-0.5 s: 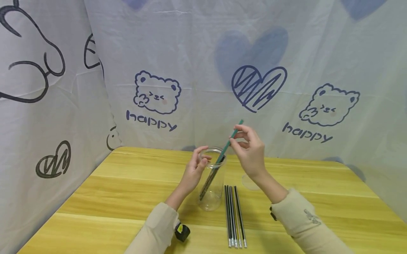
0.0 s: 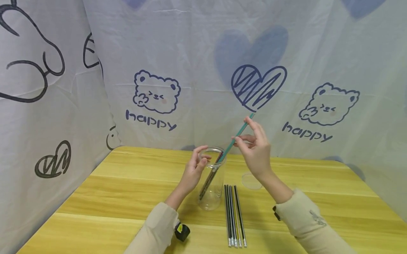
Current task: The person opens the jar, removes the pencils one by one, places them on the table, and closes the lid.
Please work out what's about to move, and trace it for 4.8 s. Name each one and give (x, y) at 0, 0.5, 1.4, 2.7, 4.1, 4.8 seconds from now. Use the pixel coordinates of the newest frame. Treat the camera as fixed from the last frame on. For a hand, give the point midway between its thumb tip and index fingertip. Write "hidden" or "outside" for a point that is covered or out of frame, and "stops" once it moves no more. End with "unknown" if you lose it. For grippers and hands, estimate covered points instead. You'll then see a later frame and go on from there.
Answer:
teal pencil: (234, 140) (244, 135) (259, 136) (251, 168) (248, 193) (245, 207)
right hand: (237, 127) (248, 122) (261, 125) (249, 151) (242, 172) (239, 185)

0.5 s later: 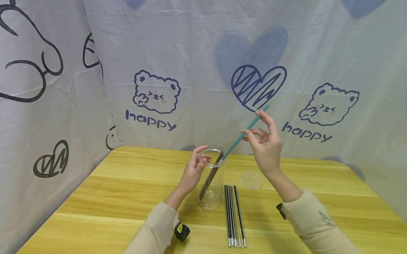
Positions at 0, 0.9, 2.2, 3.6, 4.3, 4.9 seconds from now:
teal pencil: (244, 135) (259, 136) (251, 168) (248, 193) (245, 207) (245, 212)
right hand: (248, 122) (261, 126) (248, 151) (242, 172) (239, 185) (239, 191)

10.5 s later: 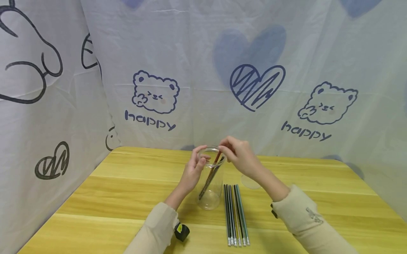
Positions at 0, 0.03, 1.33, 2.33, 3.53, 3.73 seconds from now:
red pencil: (212, 170) (212, 170) (221, 153) (238, 137) (255, 136) (255, 140)
right hand: (217, 147) (217, 147) (227, 138) (242, 123) (255, 127) (254, 130)

